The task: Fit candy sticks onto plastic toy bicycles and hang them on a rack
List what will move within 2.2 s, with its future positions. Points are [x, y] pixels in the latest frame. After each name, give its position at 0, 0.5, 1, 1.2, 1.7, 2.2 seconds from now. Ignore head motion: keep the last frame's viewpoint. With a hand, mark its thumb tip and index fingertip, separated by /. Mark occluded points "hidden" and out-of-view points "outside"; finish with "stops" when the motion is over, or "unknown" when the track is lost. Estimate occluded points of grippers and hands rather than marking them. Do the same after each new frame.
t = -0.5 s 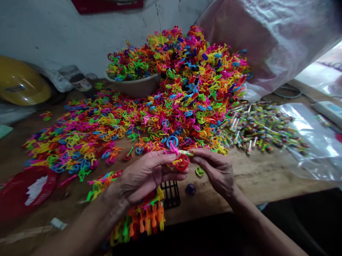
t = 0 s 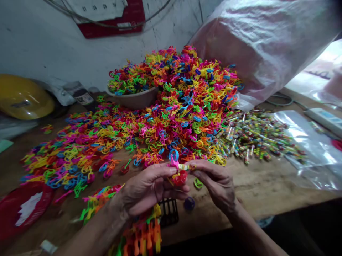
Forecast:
pink toy bicycle with blue and red wheels: [176, 167] [182, 172] [185, 196] [169, 191] [158, 190] [160, 191]
wrapped candy stick: [185, 167] [186, 174] [168, 179] [167, 178] [161, 176] [163, 177]
left hand: [176, 171]/[184, 173] [184, 172]/[182, 175] [173, 185]/[181, 171] [147, 183]/[153, 172] [143, 194]/[153, 180] [144, 194]/[153, 182]
right hand: [195, 174]/[191, 169] [201, 182]/[191, 175] [179, 203]/[180, 209] [170, 197]/[163, 194] [161, 192]/[153, 189] [162, 191]/[153, 189]

